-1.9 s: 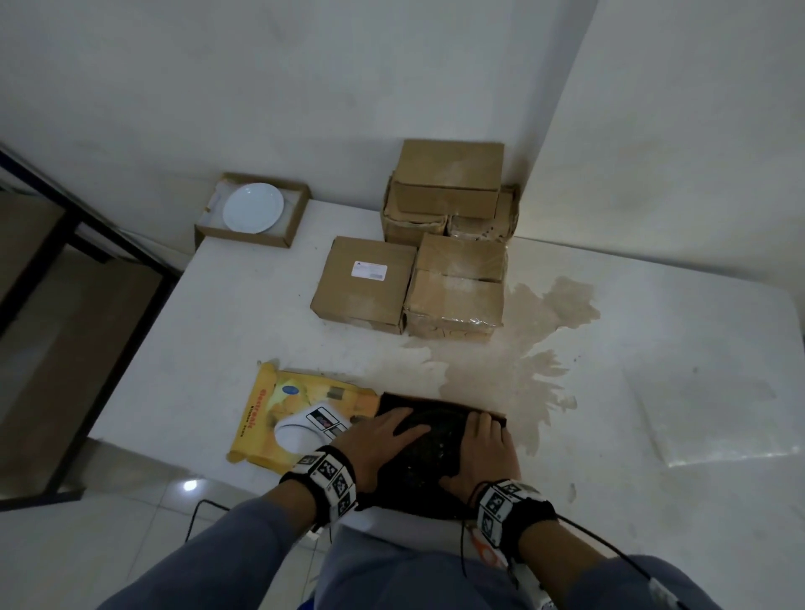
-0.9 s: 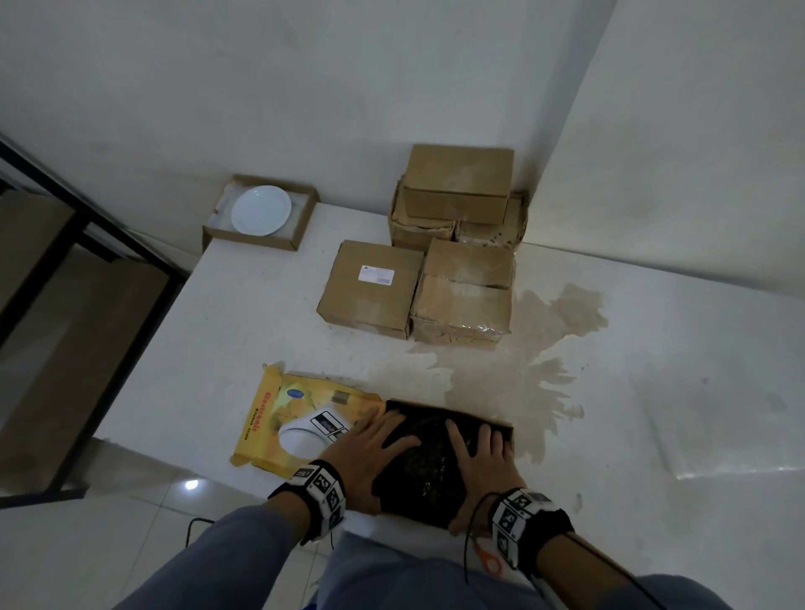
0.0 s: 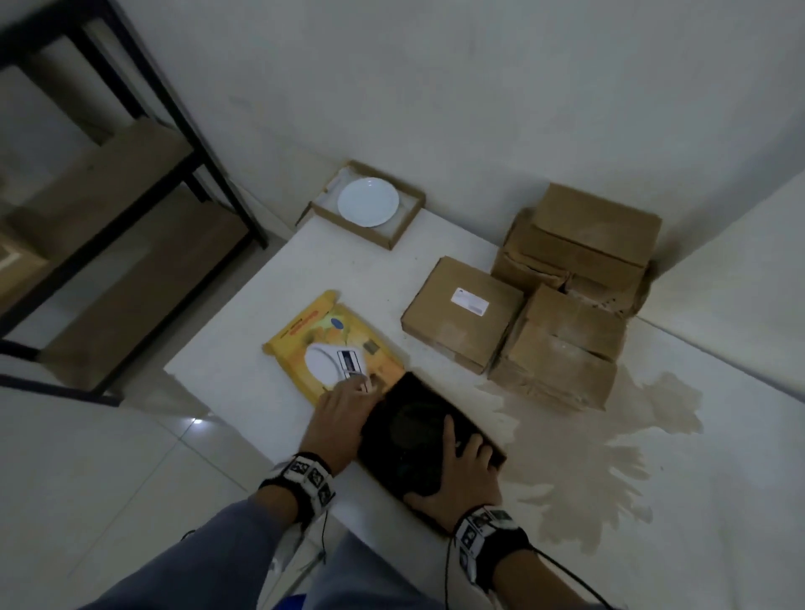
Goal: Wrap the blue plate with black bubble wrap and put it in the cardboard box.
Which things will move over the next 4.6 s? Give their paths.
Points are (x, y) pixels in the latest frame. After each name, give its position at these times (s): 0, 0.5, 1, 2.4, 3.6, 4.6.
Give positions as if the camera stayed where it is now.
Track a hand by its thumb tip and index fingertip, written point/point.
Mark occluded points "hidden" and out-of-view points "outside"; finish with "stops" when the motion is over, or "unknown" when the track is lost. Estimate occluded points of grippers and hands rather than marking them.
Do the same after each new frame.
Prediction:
cardboard box with yellow printed lid and side flaps: (381, 405) (322, 369) (319, 369) (289, 369) (309, 398) (322, 405)
black bubble wrap bundle: (423, 440) (356, 398) (353, 397) (285, 407) (285, 407) hidden
left hand: (366, 427)/(380, 396) (307, 400)/(279, 387) (308, 407)/(293, 388) (220, 363)/(243, 360) (249, 384)/(257, 391) (305, 442)/(290, 431)
right hand: (406, 493)/(452, 416) (362, 458)/(384, 367) (361, 459)/(380, 368) (310, 270)/(298, 300) (317, 342)/(311, 338) (374, 402)/(370, 378)

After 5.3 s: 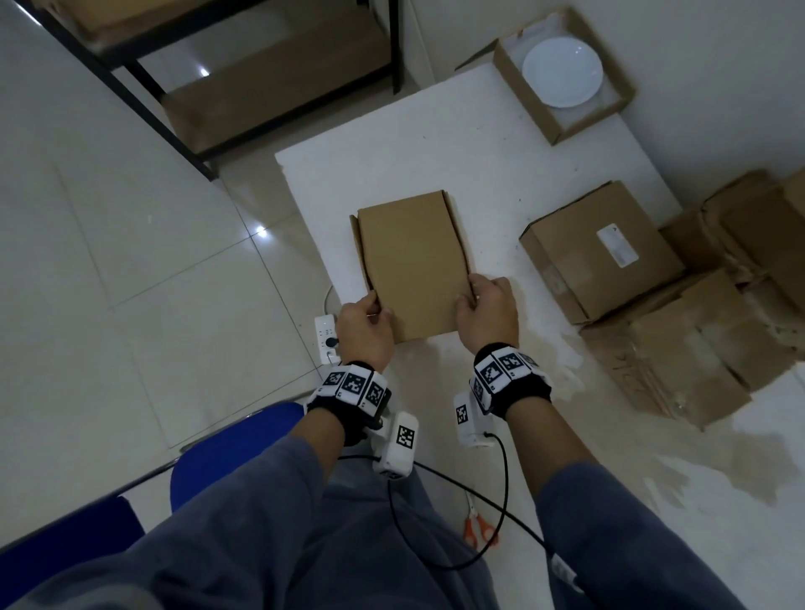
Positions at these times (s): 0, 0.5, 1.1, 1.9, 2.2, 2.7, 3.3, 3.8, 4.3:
left hand: (383, 305)/(381, 288) (389, 313)/(379, 318) (390, 322)/(374, 316) (392, 333)/(377, 318) (394, 338)/(378, 318) (398, 334)/(381, 318) (394, 342)/(379, 325) (391, 337)/(372, 290) (388, 326)/(380, 289)
right hand: (463, 295)/(471, 276) (461, 297)/(476, 296) (464, 299)/(479, 305) (467, 329)/(481, 320) (470, 337)/(486, 319) (472, 336)/(480, 318) (472, 334)/(480, 318) (480, 329)/(480, 289) (475, 320)/(474, 288)

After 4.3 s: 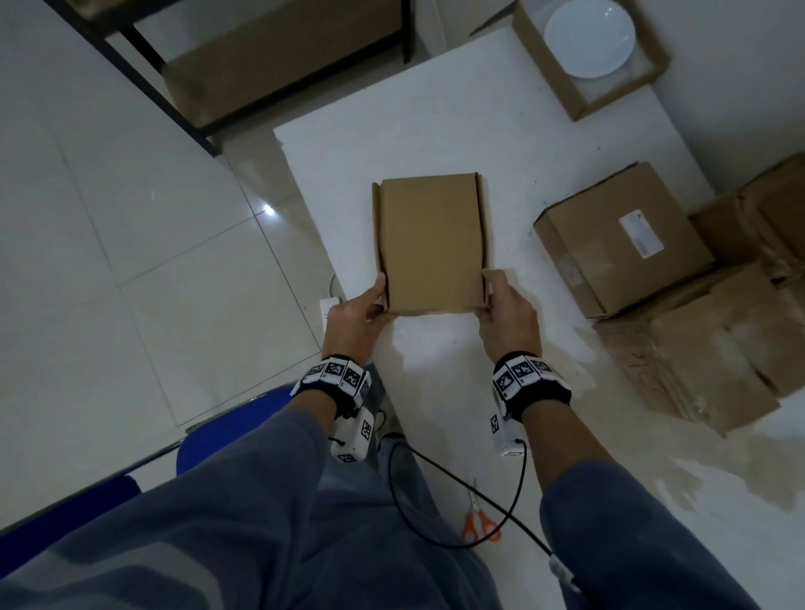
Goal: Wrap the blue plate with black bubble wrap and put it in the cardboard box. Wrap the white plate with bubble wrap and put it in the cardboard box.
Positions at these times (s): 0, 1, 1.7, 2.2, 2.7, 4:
cardboard box with yellow printed lid and side flaps: (431, 244) (438, 235) (443, 232) (442, 233) (466, 207) hidden
left hand: (391, 316)/(383, 276) (408, 258)/(391, 268) (384, 245)/(451, 159) (401, 250)/(466, 168) (435, 218)/(491, 133) unknown
right hand: (483, 311)/(483, 277) (392, 281)/(476, 220) (422, 276)/(448, 179) (425, 271)/(450, 174) (483, 192)/(514, 160) unknown

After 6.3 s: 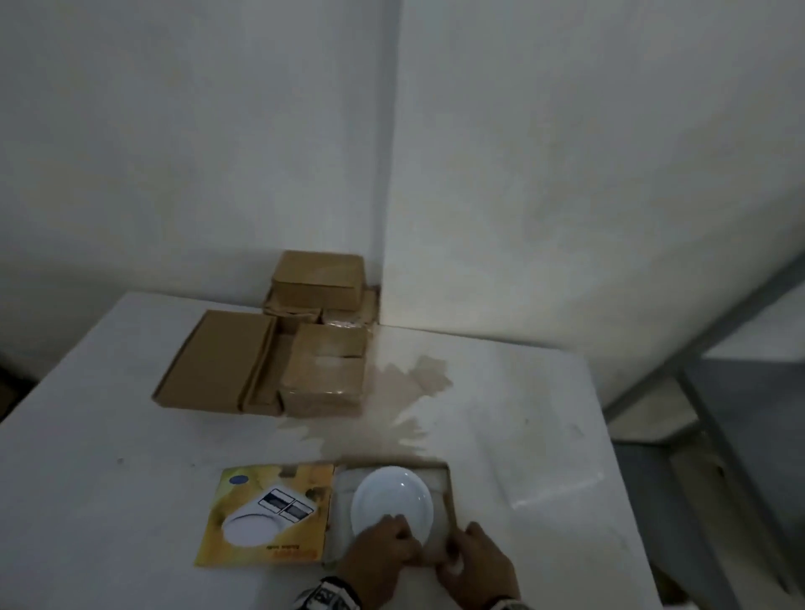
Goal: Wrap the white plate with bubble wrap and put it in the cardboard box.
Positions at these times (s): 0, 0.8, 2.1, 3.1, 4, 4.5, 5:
cardboard box with yellow printed lid: (331, 513) (385, 467) (400, 464) stops
white plate: (392, 507) (440, 481) (458, 470) hidden (452, 468) stops
clear bubble wrap sheet: (543, 459) (543, 459) (543, 459) (456, 507) (442, 479) (445, 480) (438, 476)
left hand: outside/(431, 605) (412, 515)/(419, 483) (469, 442)/(461, 440) (452, 481)/(450, 471) (413, 456)/(402, 426) (415, 451)/(400, 429) (414, 500)/(411, 446)
right hand: (433, 568)/(441, 551) (434, 518)/(451, 471) (530, 442)/(528, 441) (477, 452)/(474, 438) (493, 447)/(504, 430) (499, 451)/(506, 431) (470, 508)/(463, 460)

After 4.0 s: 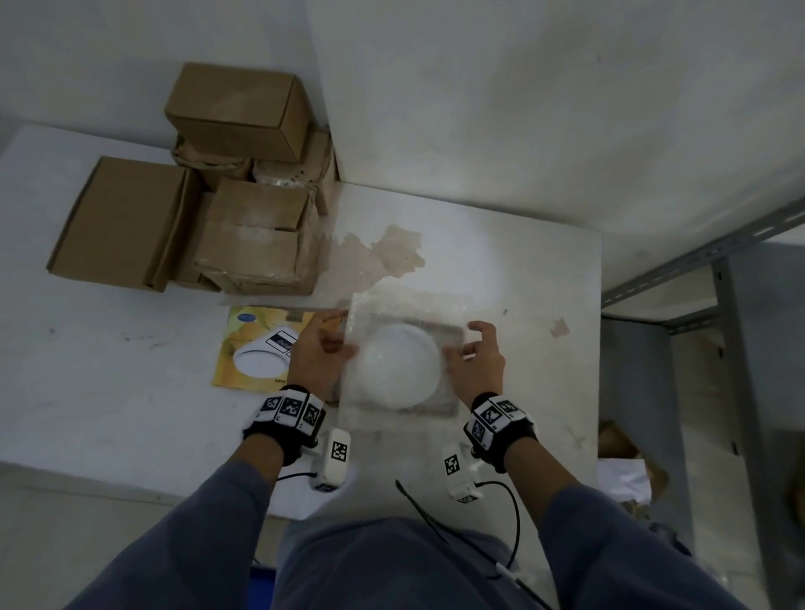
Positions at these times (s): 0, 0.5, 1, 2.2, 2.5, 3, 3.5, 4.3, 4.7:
left hand: (355, 348)/(345, 315) (358, 343)/(345, 317) (352, 393)/(356, 336) (371, 398)/(383, 325) (373, 405)/(391, 326) (385, 400)/(393, 321) (397, 407)/(405, 330) (360, 399)/(389, 331) (358, 396)/(371, 346)
right hand: (450, 343)/(468, 325) (458, 347)/(471, 326) (414, 403)/(416, 353) (413, 400)/(436, 329) (408, 406)/(427, 325) (415, 406)/(432, 334) (405, 400)/(430, 331) (399, 414)/(401, 329) (409, 410)/(410, 352)

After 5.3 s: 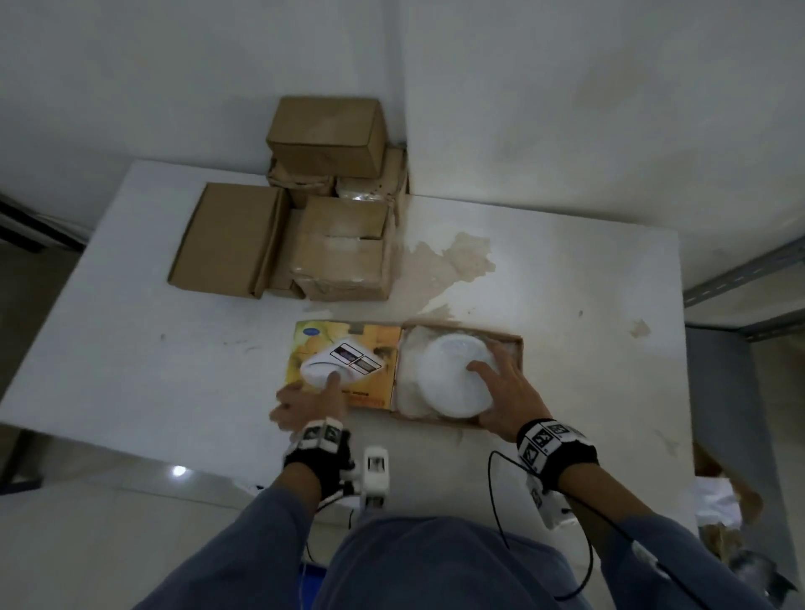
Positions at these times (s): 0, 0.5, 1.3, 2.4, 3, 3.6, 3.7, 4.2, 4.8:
cardboard box with yellow printed lid: (401, 371) (341, 370) (402, 383) (418, 380) stops
left hand: (344, 373)/(308, 387) (277, 386)/(262, 375) (424, 432)/(433, 365) (431, 443)/(451, 358) (434, 429)/(451, 357) (435, 428)/(450, 356) stops
right hand: (475, 416)/(470, 368) (422, 420)/(419, 375) (458, 384)/(461, 381) (485, 388)/(481, 388) (487, 385)/(486, 385) (487, 388)/(478, 385) (486, 386)/(477, 383) (495, 382)/(484, 380) (420, 416)/(450, 340)

